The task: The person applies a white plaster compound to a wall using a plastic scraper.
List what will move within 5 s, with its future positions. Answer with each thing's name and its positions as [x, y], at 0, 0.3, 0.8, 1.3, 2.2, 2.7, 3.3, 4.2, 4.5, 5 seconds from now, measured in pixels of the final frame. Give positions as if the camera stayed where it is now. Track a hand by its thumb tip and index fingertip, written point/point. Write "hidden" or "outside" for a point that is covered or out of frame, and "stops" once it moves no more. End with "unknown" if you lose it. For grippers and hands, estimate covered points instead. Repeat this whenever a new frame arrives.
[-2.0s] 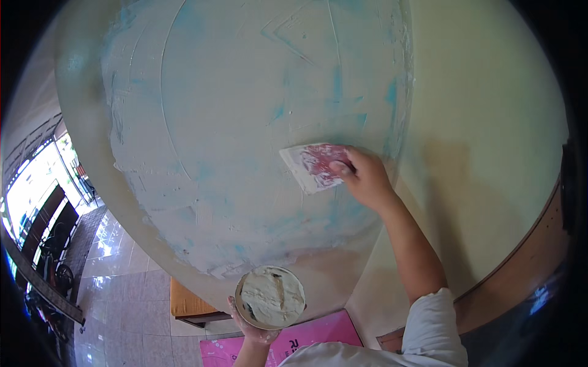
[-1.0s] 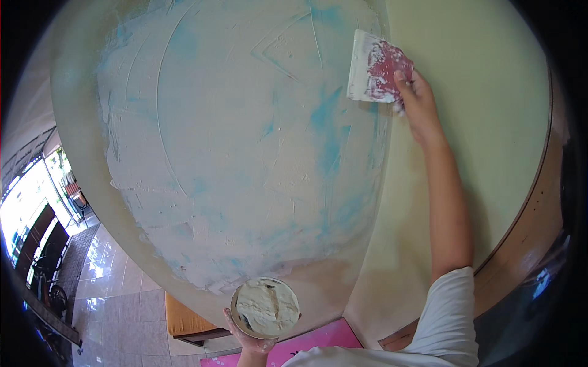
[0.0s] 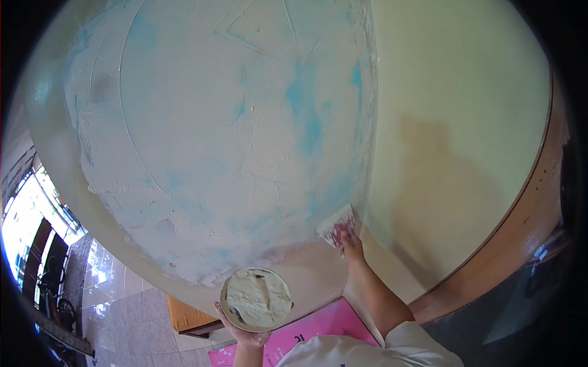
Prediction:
red plastic scraper: [337, 228] [333, 194] [332, 209] [295, 268] [281, 280] [292, 244] [301, 146] [332, 138] [326, 159] [327, 32]
round tub of white plaster: [256, 299] [256, 300] [252, 302] [260, 294] [255, 291] [265, 287] [263, 287] [257, 290] stops
left hand: [213, 307]/[234, 283] [213, 305]/[238, 283] [209, 313]/[229, 288] [219, 298]/[243, 275] [215, 301]/[236, 275] [223, 295]/[245, 271] [222, 299]/[241, 273] unknown
right hand: [343, 233]/[339, 232] [343, 201]/[336, 191] [345, 214]/[342, 213] [318, 267]/[309, 254] [295, 277]/[291, 265] [306, 246]/[302, 241] [317, 143]/[314, 134] [352, 139]/[352, 129] [339, 153]/[341, 141] [338, 34]/[354, 19]

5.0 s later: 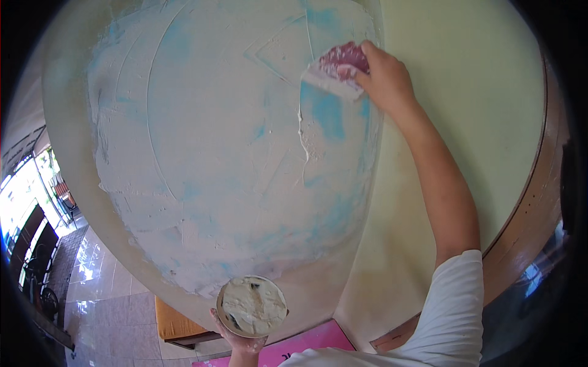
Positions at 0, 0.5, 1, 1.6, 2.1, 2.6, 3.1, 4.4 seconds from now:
red plastic scraper: [335, 72] [320, 157] [339, 71] [342, 58] [330, 28] [338, 32] [299, 103] [369, 56]
left hand: [209, 311]/[230, 290] [215, 321]/[228, 298] [214, 319]/[226, 297] [207, 312]/[228, 291] [225, 325]/[228, 299] [210, 321]/[228, 295] [208, 317]/[227, 295] [208, 316]/[227, 294]
right hand: [345, 75]/[360, 60] [336, 156]/[340, 140] [351, 70]/[368, 59] [351, 57]/[369, 48] [339, 28]/[358, 21] [349, 30]/[364, 21] [323, 85]/[333, 71] [383, 61]/[383, 54]

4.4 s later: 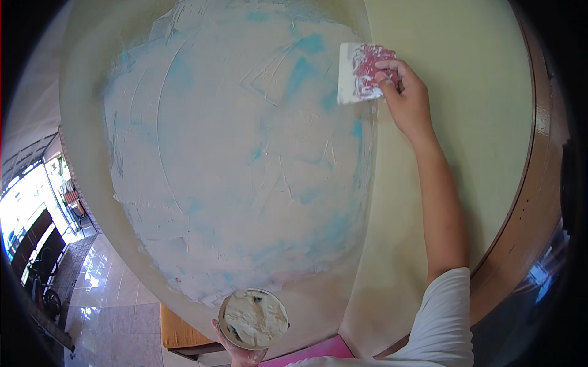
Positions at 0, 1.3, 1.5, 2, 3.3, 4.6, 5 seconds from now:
red plastic scraper: [366, 72] [316, 93] [313, 118] [288, 130] [316, 272] [273, 225] [305, 274]
round tub of white plaster: [254, 319] [253, 320] [249, 318] [258, 319] [252, 334] [261, 328] [260, 329]
left hand: [212, 325]/[233, 305] [222, 324]/[235, 304] [208, 322]/[232, 302] [217, 322]/[239, 306] [213, 337]/[235, 315] [221, 328]/[246, 310] [219, 334]/[241, 311]
right hand: [379, 77]/[379, 70] [327, 106]/[317, 88] [331, 142]/[315, 120] [298, 143]/[284, 128] [318, 279]/[310, 272] [277, 242]/[265, 231] [310, 286]/[303, 281]

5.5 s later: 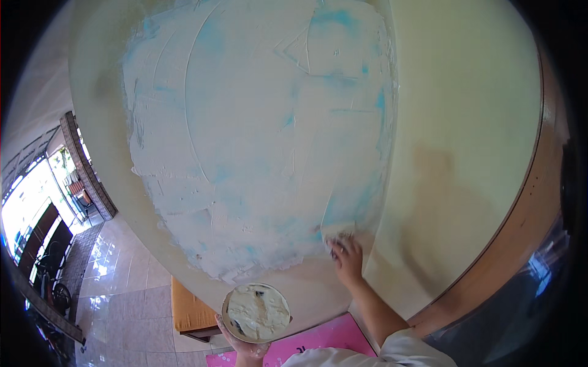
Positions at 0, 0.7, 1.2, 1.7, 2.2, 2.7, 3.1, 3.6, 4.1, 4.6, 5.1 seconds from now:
red plastic scraper: [337, 236] [333, 256] [311, 232] [315, 243] [316, 251] [307, 255] [298, 249] [282, 272] [272, 292] [257, 303] [234, 309]
round tub of white plaster: [256, 313] [252, 316] [251, 318] [253, 318] [252, 319] [249, 320] [250, 319] [249, 318] [251, 314] [252, 315] [242, 319]
right hand: [339, 254]/[332, 241] [347, 268]/[341, 254] [323, 233]/[320, 241] [319, 247]/[316, 250] [319, 257]/[317, 262] [312, 259]/[309, 263] [299, 256]/[298, 260] [291, 280]/[290, 279] [284, 287]/[281, 281] [271, 298]/[267, 291] [250, 313]/[241, 300]

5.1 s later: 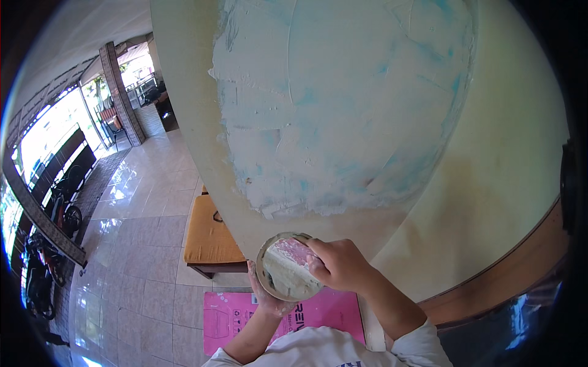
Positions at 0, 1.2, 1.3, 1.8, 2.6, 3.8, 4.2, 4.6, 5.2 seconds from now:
red plastic scraper: [293, 254] [269, 251] [270, 252] [292, 251] [320, 240] [443, 103] outside outside outside
round tub of white plaster: [290, 267] [274, 264] [278, 266] [294, 266] [312, 258] [302, 240] [285, 242] [288, 238] [296, 236]
left hand: [248, 262]/[279, 245] [231, 259]/[262, 243] [234, 260]/[266, 244] [252, 260]/[282, 244] [273, 263]/[297, 242] [259, 248]/[288, 217] [244, 249]/[266, 228] [246, 244]/[267, 223] unknown
right hand: [311, 261]/[305, 244] [287, 260]/[282, 241] [290, 261]/[285, 244] [309, 260]/[309, 245] [336, 244]/[335, 229] [453, 121]/[449, 107] outside [466, 9]/outside [471, 2]/outside

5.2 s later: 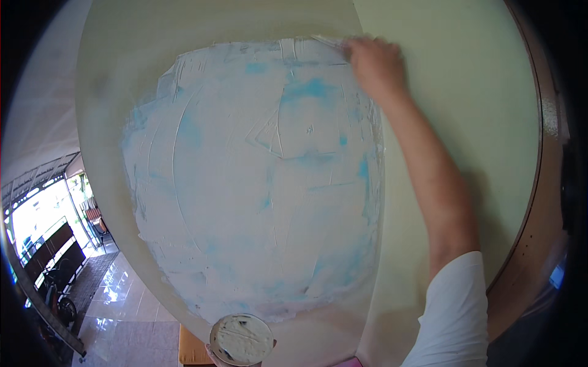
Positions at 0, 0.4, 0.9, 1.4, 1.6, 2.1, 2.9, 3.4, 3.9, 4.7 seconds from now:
red plastic scraper: [334, 45] [354, 88] [278, 308] [235, 308] [240, 309] [266, 321] [252, 340] [219, 354] [219, 359] [234, 346]
round tub of white plaster: [242, 342] [245, 341] [252, 330] [257, 340] [254, 342] [243, 343] [225, 351] [235, 359] [236, 361] [251, 355]
right hand: [355, 62]/[347, 47] [378, 99]/[370, 81] [294, 309]/[286, 291] [250, 304]/[239, 290] [250, 307]/[240, 294] [275, 316]/[266, 302] [267, 343]/[257, 338] [237, 355]/[222, 345] [233, 360]/[219, 348] [247, 347]/[234, 335]

